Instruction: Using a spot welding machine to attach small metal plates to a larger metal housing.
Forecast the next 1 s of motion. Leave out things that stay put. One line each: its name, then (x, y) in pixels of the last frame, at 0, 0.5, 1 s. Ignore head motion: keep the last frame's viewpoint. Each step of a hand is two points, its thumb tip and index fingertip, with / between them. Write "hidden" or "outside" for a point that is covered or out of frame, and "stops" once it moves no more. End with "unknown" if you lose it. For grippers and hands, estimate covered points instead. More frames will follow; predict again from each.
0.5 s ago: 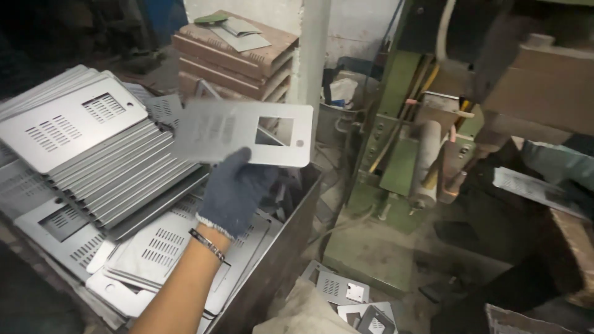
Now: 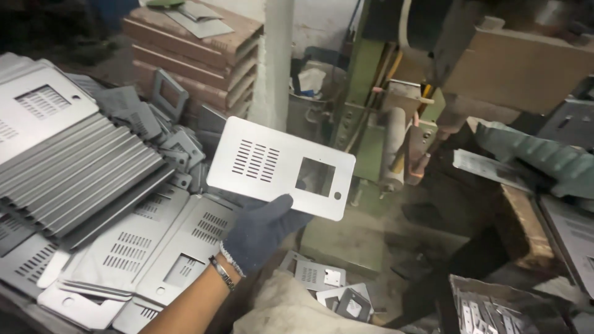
silver vented metal housing panel: (281, 168) (296, 178) (316, 194)
left hand: (286, 195)/(298, 181) (295, 205)/(309, 193) (313, 223)/(326, 220)

